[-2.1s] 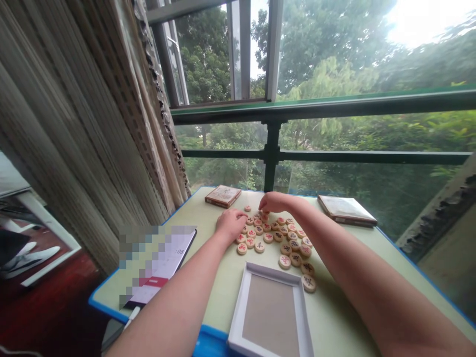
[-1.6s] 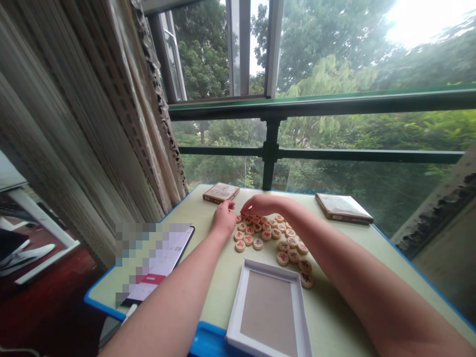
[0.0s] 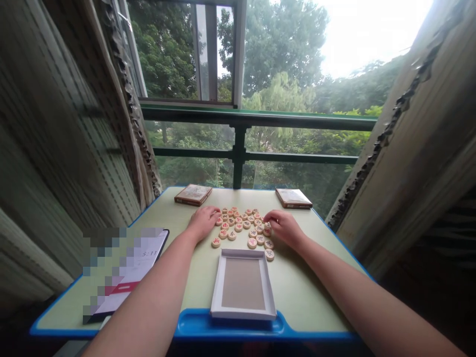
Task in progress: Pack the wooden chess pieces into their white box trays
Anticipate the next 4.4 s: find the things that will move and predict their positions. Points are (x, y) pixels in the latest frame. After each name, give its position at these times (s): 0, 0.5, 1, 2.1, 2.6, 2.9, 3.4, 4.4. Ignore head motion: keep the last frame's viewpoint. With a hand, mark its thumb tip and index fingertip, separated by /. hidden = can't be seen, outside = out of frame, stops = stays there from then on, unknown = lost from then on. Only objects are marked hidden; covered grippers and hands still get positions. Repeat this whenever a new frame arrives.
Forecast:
left hand: (218, 213)/(220, 211) (206, 211)/(210, 212) (210, 215)/(212, 214) (217, 219)/(216, 223) (230, 227)/(234, 223) (230, 221)/(234, 214) (237, 222)/(238, 220) (237, 215)/(238, 210)
right hand: (273, 219)/(263, 222) (274, 220)/(265, 222) (273, 222)/(263, 224) (250, 237)/(248, 244) (252, 233)/(247, 231) (253, 237)/(247, 234) (253, 234)/(249, 236) (249, 231)/(248, 214)

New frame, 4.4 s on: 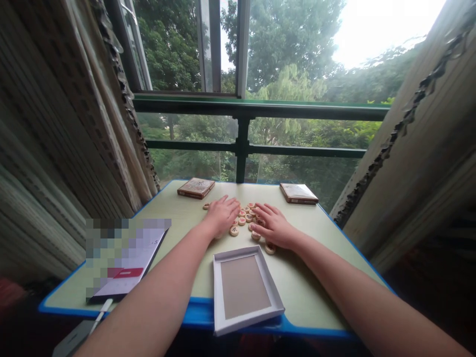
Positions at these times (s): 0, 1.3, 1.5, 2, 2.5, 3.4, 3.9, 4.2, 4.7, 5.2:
white box tray: (245, 288) (245, 288) (245, 288) (245, 288) (245, 288) (245, 288) (245, 292) (243, 274) (240, 266) (241, 271)
left hand: (239, 208)/(241, 204) (244, 214)/(243, 218) (244, 214)/(243, 218) (243, 211)/(242, 219) (243, 214)/(248, 213) (221, 207)/(223, 208) (226, 208)/(232, 207) (232, 212)/(236, 211) (224, 212)/(233, 204) (218, 208)/(223, 208)
right hand: (251, 225)/(251, 208) (248, 221)/(244, 216) (247, 221)/(243, 217) (248, 220)/(246, 221) (252, 218)/(249, 221) (252, 223)/(246, 220) (250, 250)/(252, 250) (252, 241)/(253, 241) (253, 224)/(249, 220) (253, 242)/(249, 242)

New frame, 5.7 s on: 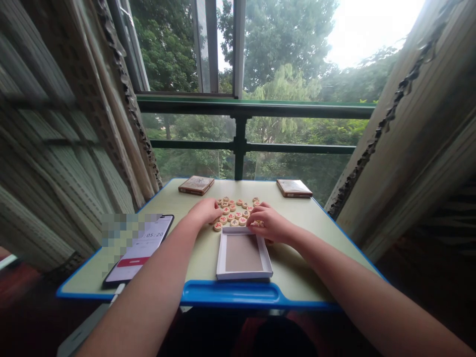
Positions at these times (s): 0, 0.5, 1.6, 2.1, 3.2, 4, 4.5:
left hand: (222, 213)/(218, 213) (219, 204)/(222, 203) (231, 205)/(236, 206) (223, 205)/(232, 204) (228, 207)/(235, 207) (228, 203)/(231, 200) (236, 197)/(234, 194)
right hand: (249, 227)/(247, 228) (249, 218)/(247, 215) (254, 210)/(252, 206) (272, 205)/(263, 201) (278, 203)/(268, 197) (251, 223)/(248, 223) (249, 221)/(246, 219)

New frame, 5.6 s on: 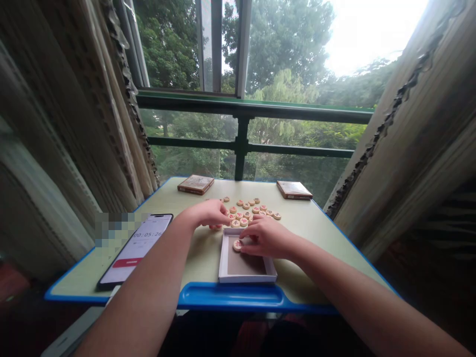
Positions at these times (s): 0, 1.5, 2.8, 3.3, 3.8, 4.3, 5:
left hand: (229, 226)/(225, 227) (237, 232)/(233, 233) (219, 194)/(219, 198) (218, 193)/(218, 197) (217, 192)/(217, 196) (221, 193)/(221, 197) (231, 202)/(231, 207)
right hand: (239, 247)/(242, 244) (254, 209)/(256, 210) (236, 245)/(234, 245) (236, 241)/(232, 239) (236, 244)/(234, 242) (262, 203)/(261, 206) (270, 220)/(264, 210)

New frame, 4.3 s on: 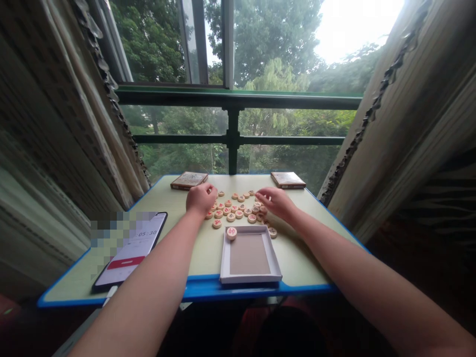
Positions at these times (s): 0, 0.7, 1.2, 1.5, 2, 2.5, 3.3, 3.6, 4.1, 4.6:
round wooden chess piece with dark character: (272, 232) (272, 232) (272, 232) (272, 232) (272, 232) (272, 232) (264, 226) (261, 220) (259, 217) (257, 214)
left hand: (214, 188)/(215, 191) (225, 196)/(225, 201) (229, 196)/(226, 194) (240, 204)/(235, 196) (203, 198)/(208, 190) (203, 196)/(210, 190) (209, 196)/(215, 193) stops
right hand: (256, 195)/(255, 197) (264, 210)/(258, 201) (264, 200)/(260, 196) (262, 198)/(257, 201) (264, 204)/(258, 201) (268, 209)/(261, 200) (271, 230)/(276, 226) (265, 225)/(274, 223) (259, 216)/(264, 217) (255, 213)/(258, 214)

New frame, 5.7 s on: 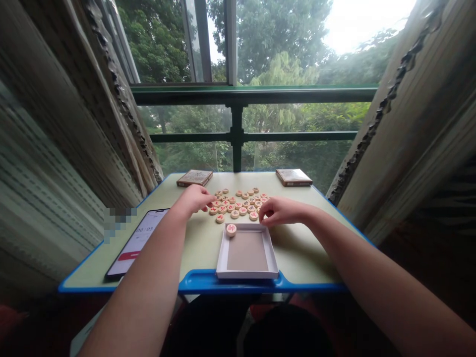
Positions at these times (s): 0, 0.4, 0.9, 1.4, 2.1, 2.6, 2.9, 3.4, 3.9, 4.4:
left hand: (217, 200)/(213, 205) (220, 212)/(213, 212) (224, 197)/(221, 199) (233, 200)/(233, 203) (221, 201)/(233, 195) (227, 203)/(231, 202) (233, 208)/(234, 207) (226, 200)/(229, 200) (205, 196)/(212, 187) (214, 200)/(221, 196)
right hand: (266, 223)/(262, 226) (266, 198)/(264, 201) (280, 201)/(276, 202) (267, 197)/(262, 198) (266, 199)/(262, 200) (265, 197)/(261, 199) (256, 204)/(251, 204) (264, 200)/(266, 198) (265, 198)/(261, 199) (266, 199)/(262, 201)

